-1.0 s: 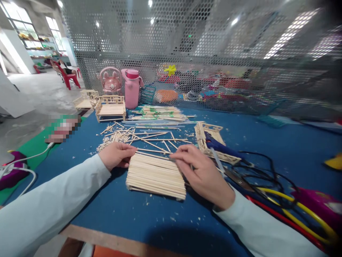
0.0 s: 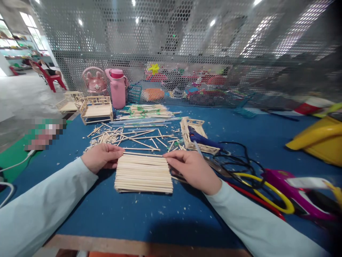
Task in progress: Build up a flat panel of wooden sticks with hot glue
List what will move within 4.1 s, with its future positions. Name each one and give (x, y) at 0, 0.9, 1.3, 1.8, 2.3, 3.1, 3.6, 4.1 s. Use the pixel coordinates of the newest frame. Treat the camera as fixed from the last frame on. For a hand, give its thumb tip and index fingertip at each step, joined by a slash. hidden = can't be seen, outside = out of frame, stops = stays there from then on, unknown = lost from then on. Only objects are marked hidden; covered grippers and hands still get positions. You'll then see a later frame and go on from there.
flat wooden stick panel: (144, 173) (145, 161) (145, 161) (145, 160) (145, 159) (143, 160) stops
blue hot glue gun: (201, 139) (201, 139) (201, 139) (201, 139) (199, 138) (200, 139) (216, 129) (207, 140)
thin wooden stick: (144, 155) (145, 146) (146, 146) (145, 146) (143, 144) (142, 142) (139, 140) (142, 142)
small wooden stick bed frame: (196, 135) (196, 135) (196, 135) (196, 135) (196, 135) (200, 138) (186, 132) (186, 132)
left hand: (128, 154)/(125, 152) (125, 147)/(123, 142) (128, 146)/(123, 142) (128, 147)/(123, 141) (126, 145)/(123, 140) (125, 144)/(120, 140) (124, 144)/(121, 140) (124, 147)/(125, 143)
right hand: (167, 158)/(161, 159) (173, 153)/(177, 147) (171, 150)/(177, 145) (221, 134)/(210, 130) (190, 144)/(199, 128) (198, 145)/(200, 128) (210, 135)/(214, 149) (204, 146)/(199, 151)

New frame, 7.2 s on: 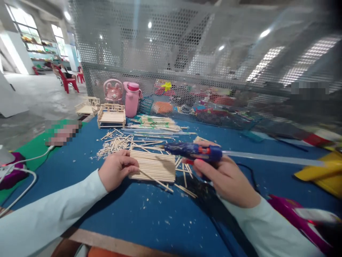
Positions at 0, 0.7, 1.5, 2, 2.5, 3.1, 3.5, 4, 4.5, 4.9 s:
blue hot glue gun: (204, 151) (162, 147) (159, 150) (216, 135) (201, 148) (204, 150) stops
thin wooden stick: (154, 180) (154, 180) (154, 180) (154, 180) (156, 181) (155, 179) (154, 175) (163, 158) (156, 154) (154, 152)

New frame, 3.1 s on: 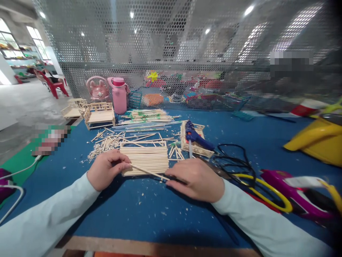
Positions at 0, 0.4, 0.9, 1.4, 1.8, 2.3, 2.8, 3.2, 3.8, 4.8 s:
thin wooden stick: (149, 172) (147, 169) (154, 151) (146, 148) (145, 146) (144, 147) (145, 149) hidden hidden hidden
left hand: (130, 163)/(130, 165) (130, 163)/(130, 164) (131, 164)/(125, 166) (131, 165)/(125, 168) (131, 165)/(123, 167) (131, 166)/(121, 168) (130, 165)/(119, 161) (123, 153)/(120, 144) (120, 151)/(118, 141) (129, 152)/(134, 148)
right hand: (168, 178)/(167, 177) (169, 172)/(164, 174) (179, 151)/(173, 152) (171, 150)/(163, 150) (172, 148)/(163, 146) (170, 151)/(163, 146) (167, 159)/(171, 157) (161, 160)/(170, 163) (161, 161)/(170, 162) (168, 145)/(166, 160)

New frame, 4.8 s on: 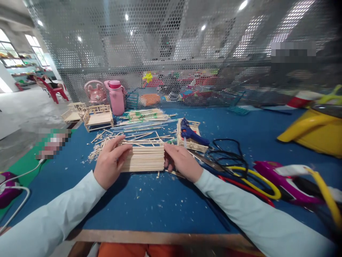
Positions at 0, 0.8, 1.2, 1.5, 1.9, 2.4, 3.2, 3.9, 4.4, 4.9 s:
flat wooden stick panel: (143, 158) (139, 156) (131, 160) (123, 143) (136, 171) (135, 171) (135, 171) (138, 170) (138, 172) (135, 162)
left hand: (126, 150)/(131, 147) (131, 157)/(122, 137) (124, 153)/(121, 143) (112, 141)/(115, 133) (128, 160)/(127, 153) (110, 148)/(113, 147) (111, 145)/(117, 147) (127, 160)/(125, 153) (125, 160)/(123, 146) (124, 154)/(118, 142)
right hand: (162, 142)/(161, 156) (154, 156)/(162, 160) (156, 180)/(171, 184) (161, 167)/(157, 161) (179, 142)/(179, 136) (172, 152)/(169, 134) (167, 151)/(162, 139) (164, 156)/(162, 160) (168, 154)/(165, 155) (172, 153)/(166, 151)

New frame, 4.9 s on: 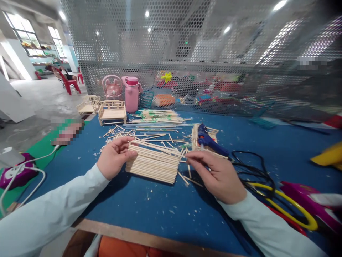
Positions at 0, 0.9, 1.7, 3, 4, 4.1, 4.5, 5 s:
thin wooden stick: (158, 151) (156, 151) (156, 150) (156, 150) (153, 148) (160, 151) (175, 153) (178, 156)
left hand: (140, 153)/(134, 140) (140, 153)/(134, 141) (138, 148)/(135, 141) (135, 144)/(135, 143) (129, 146)/(132, 129) (141, 153)/(153, 139) (172, 155)/(170, 158) (169, 159)/(170, 160)
right hand: (192, 159)/(185, 157) (190, 160)/(181, 159) (189, 160)/(181, 159) (184, 160)/(183, 164) (176, 154)/(173, 157) (177, 154)/(173, 157) (178, 156)/(172, 156) (209, 196)/(224, 207)

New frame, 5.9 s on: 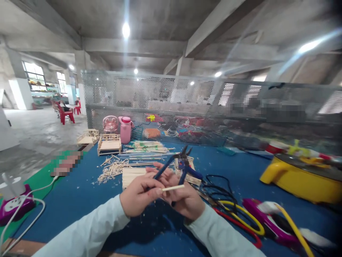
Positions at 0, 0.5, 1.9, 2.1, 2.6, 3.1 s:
flat wooden stick panel: (136, 177) (136, 177) (136, 177) (136, 177) (136, 177) (146, 177)
thin wooden stick: (172, 188) (146, 156) (150, 177) (153, 181) (161, 190) (162, 180)
blue-handled cutting pliers: (178, 163) (169, 168) (175, 166) (196, 194) (187, 200) hidden
left hand: (166, 190)/(169, 198) (144, 161)/(147, 166) (153, 174)/(149, 187) (142, 169)/(151, 169) (158, 193)/(158, 198) (152, 180)/(149, 177)
right hand: (171, 195)/(163, 176) (176, 182)/(163, 160) (171, 172)/(168, 165) (186, 196)/(184, 185) (184, 207)/(186, 192) (170, 179)/(169, 186)

